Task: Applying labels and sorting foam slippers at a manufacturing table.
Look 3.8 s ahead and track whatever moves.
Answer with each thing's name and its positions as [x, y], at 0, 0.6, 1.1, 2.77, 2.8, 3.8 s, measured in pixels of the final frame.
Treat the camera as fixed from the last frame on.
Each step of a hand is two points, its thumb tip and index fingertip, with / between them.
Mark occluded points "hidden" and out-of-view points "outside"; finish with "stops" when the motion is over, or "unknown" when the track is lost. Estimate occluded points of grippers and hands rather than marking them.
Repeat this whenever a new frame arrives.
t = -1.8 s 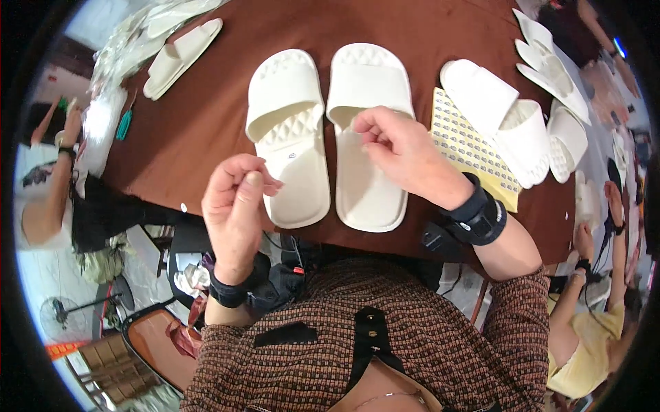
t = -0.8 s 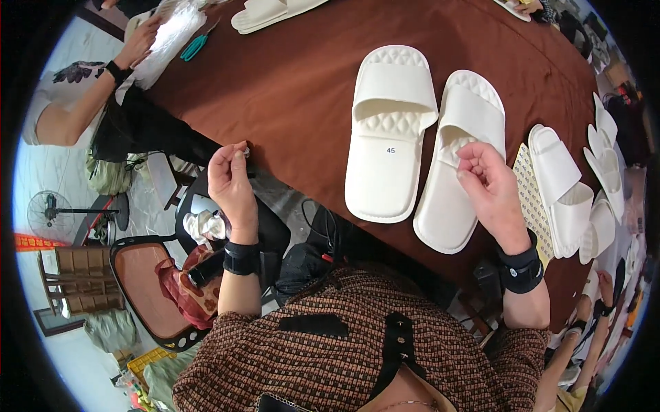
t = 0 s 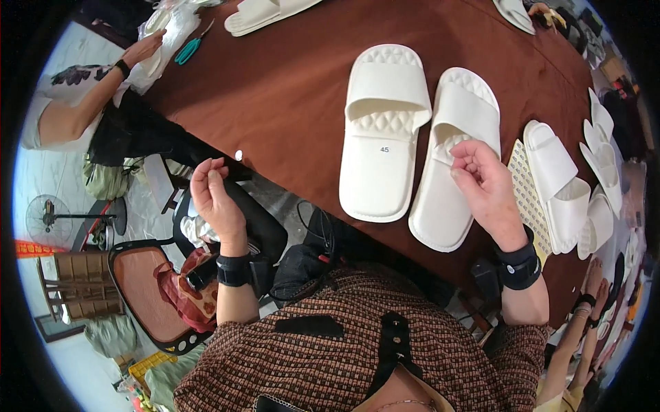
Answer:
yellow sheet of size stickers: [526, 196] [526, 196] [526, 196] [509, 202] [514, 205] [515, 209]
left hand: [211, 170]/[212, 159] [391, 222]/[410, 214] [458, 244]/[493, 230] unknown
right hand: [458, 171]/[454, 153] [447, 201]/[442, 186] [550, 242]/[556, 231] [535, 242]/[540, 230] stops

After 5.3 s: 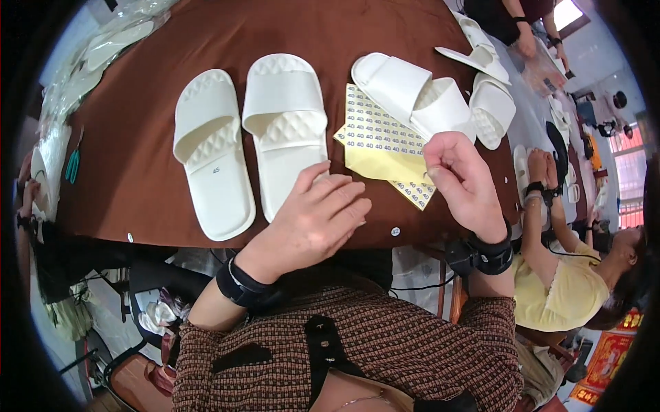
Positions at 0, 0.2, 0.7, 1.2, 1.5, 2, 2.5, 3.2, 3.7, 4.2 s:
white foam slipper: [286, 134] [286, 134] [286, 134] [286, 134] [286, 134] [286, 134] [286, 134] [286, 134] [301, 134] [298, 164]
small size 40 sticker: [426, 174] [368, 168] [307, 158] [306, 162] [304, 160] [308, 157] [302, 161] stops
left hand: [352, 221]/[366, 204] [336, 238]/[349, 222] [300, 218]/[303, 200] [306, 210]/[308, 187] [307, 208]/[310, 184] [312, 202]/[314, 174] [298, 222]/[301, 203] [213, 197]/[190, 169] [221, 200]/[196, 169] [227, 219]/[196, 185]
right hand: [430, 170]/[424, 150] [376, 161]/[361, 140] [308, 145]/[301, 136] [307, 147]/[301, 137] [306, 142]/[305, 131] [310, 140]/[304, 128] [324, 127]/[312, 115] [322, 130]/[309, 108] [295, 103]/[300, 72] [284, 140]/[290, 98]

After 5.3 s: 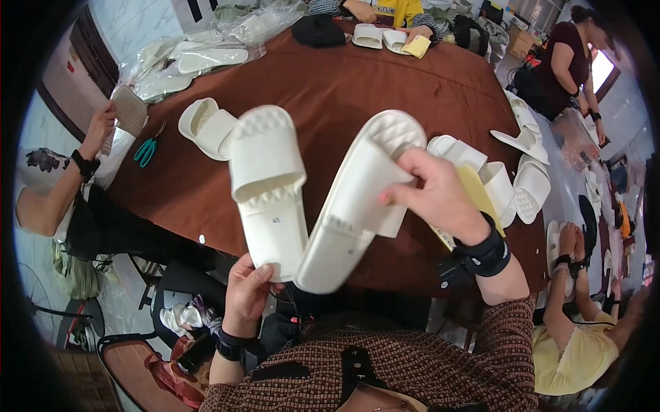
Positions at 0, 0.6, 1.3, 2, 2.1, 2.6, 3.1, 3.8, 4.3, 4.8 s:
white foam slipper: [269, 194] [254, 146] [302, 107] [522, 149] [513, 138] [508, 142] stops
white foam slipper: [359, 202] [339, 187] [367, 149] [535, 166] [524, 153] [511, 157] stops
white foam slipper: [204, 125] [204, 125] [204, 125] [204, 125] [204, 125] [208, 125] [247, 144] [316, 177] [293, 175] [323, 193]
white foam slipper: [220, 136] [220, 136] [220, 136] [220, 136] [220, 136] [231, 134] [281, 153] [364, 192] [397, 188] [396, 199]
small size 40 sticker: [351, 251] [309, 184] hidden hidden hidden hidden hidden hidden hidden hidden
left hand: [266, 264]/[271, 254] [289, 239]/[285, 224] [353, 238]/[347, 217] [248, 188]/[243, 176] [213, 169]/[204, 157] [220, 133]/[203, 123] [265, 147]/[263, 155] [291, 182]/[277, 158] [261, 183]/[246, 142] [298, 199]/[306, 150]
right hand: [380, 197]/[398, 181] [405, 186]/[399, 196] [453, 180]/[422, 171] [549, 172]/[551, 162] [542, 168]/[545, 154] [525, 187]/[523, 173] [438, 220]/[432, 193] [415, 204]/[402, 192] [460, 172]/[447, 158] [432, 124]/[422, 116]

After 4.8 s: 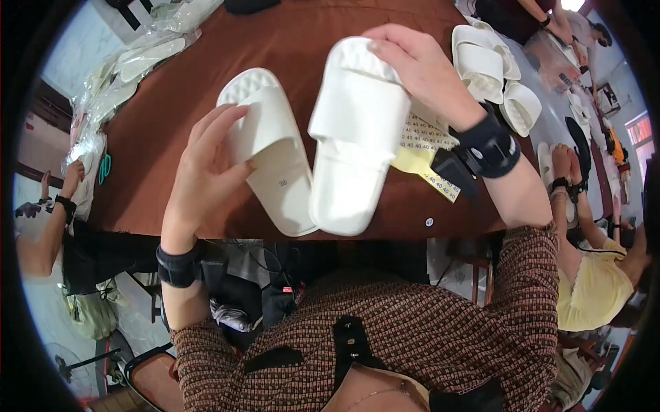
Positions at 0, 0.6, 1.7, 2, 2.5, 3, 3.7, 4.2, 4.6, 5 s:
white foam slipper: [356, 139] [333, 139] stops
left hand: [244, 164]/[239, 111] [318, 212]/[320, 190] [334, 214]/[336, 196] unknown
right hand: [371, 47]/[361, 43] [359, 141]/[350, 133] [371, 169]/[357, 155] [368, 168]/[354, 151] [365, 173]/[349, 157] [363, 163]/[356, 150] [365, 163]/[355, 149] [364, 174]/[348, 160] [366, 164]/[358, 154] [367, 172]/[352, 162]

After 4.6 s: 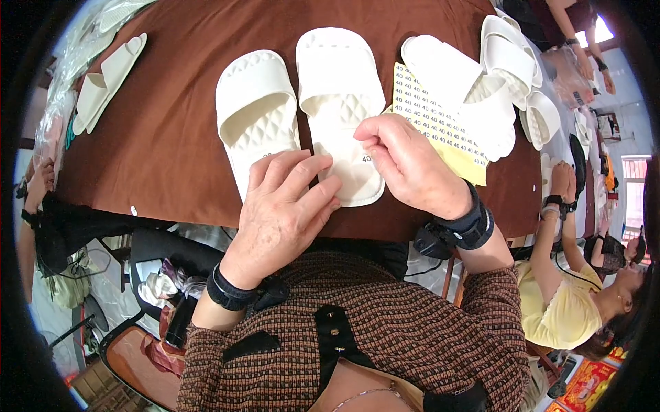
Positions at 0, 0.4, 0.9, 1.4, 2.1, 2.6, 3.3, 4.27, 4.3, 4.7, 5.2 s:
small size 40 sticker: [367, 158] [373, 158] [381, 160] [341, 157] [337, 149] [341, 151] [339, 149] [342, 145] stops
right hand: [373, 148]/[366, 134] [372, 157]/[358, 143] [384, 151]/[372, 137] [350, 143]/[342, 130] [348, 137]/[338, 128] [351, 138]/[339, 127] [359, 136]/[347, 134] [379, 111]/[362, 108] [380, 109]/[363, 107] [411, 112]/[393, 106] [383, 58]/[371, 29]

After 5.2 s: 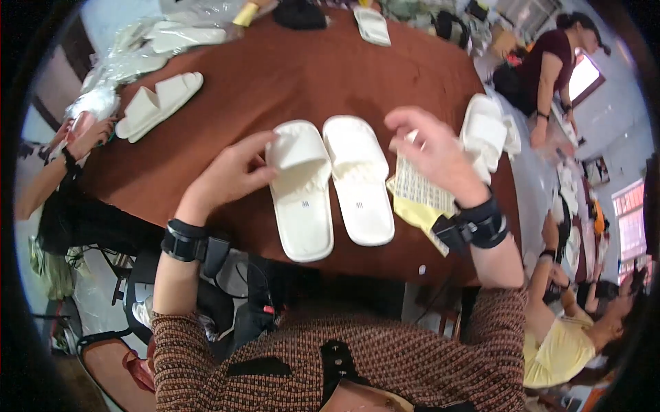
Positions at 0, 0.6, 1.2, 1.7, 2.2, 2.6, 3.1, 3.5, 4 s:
white foam slipper: [300, 188] [278, 196] [268, 197] [272, 192] [272, 186] [269, 180] [297, 149] [503, 79] [516, 151]
white foam slipper: [359, 179] [372, 173] [349, 159] [317, 180] [314, 180] [311, 180] [354, 157] [517, 123] [516, 173]
small size 40 sticker: [359, 204] [368, 198] [321, 160] hidden hidden hidden hidden hidden hidden
left hand: [274, 175]/[278, 138] [262, 204]/[241, 151] [241, 204]/[211, 174] [251, 217]/[238, 192] [242, 222]/[235, 200] [240, 220]/[239, 200] [245, 212]/[247, 191] [228, 200]/[231, 180] [188, 149]/[180, 132]
right hand: [397, 145]/[391, 122] [383, 154]/[384, 134] [401, 139]/[396, 144] [364, 171]/[357, 174] [329, 181]/[324, 182] [322, 182]/[319, 186] [375, 166]/[360, 160] [533, 165]/[531, 163] [528, 194]/[525, 188]

